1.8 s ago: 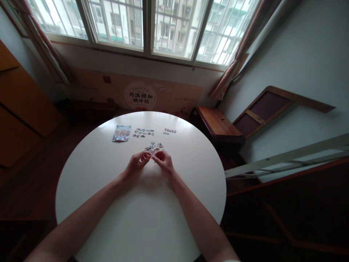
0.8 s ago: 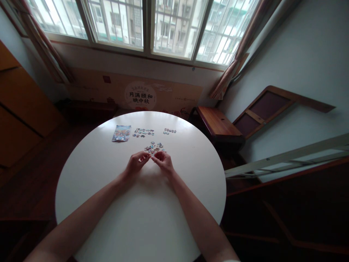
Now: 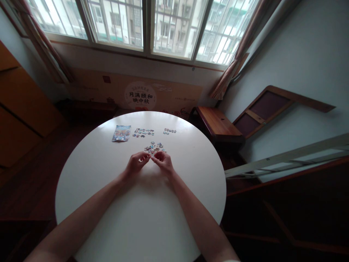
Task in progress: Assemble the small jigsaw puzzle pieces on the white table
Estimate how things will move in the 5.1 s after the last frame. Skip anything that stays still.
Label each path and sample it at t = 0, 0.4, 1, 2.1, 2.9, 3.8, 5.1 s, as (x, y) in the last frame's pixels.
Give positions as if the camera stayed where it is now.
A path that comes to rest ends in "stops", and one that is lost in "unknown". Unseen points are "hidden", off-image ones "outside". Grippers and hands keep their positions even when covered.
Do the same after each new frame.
small jigsaw piece: (151, 155) (151, 155) (151, 155) (153, 154) (159, 150) (171, 148) (171, 134)

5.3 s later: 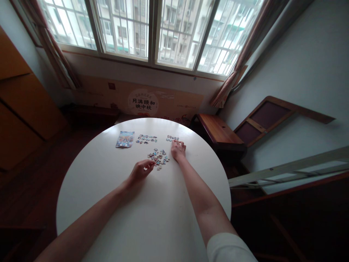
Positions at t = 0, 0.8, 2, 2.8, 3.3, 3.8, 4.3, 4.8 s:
small jigsaw piece: (167, 160) (167, 160) hidden (156, 163) stops

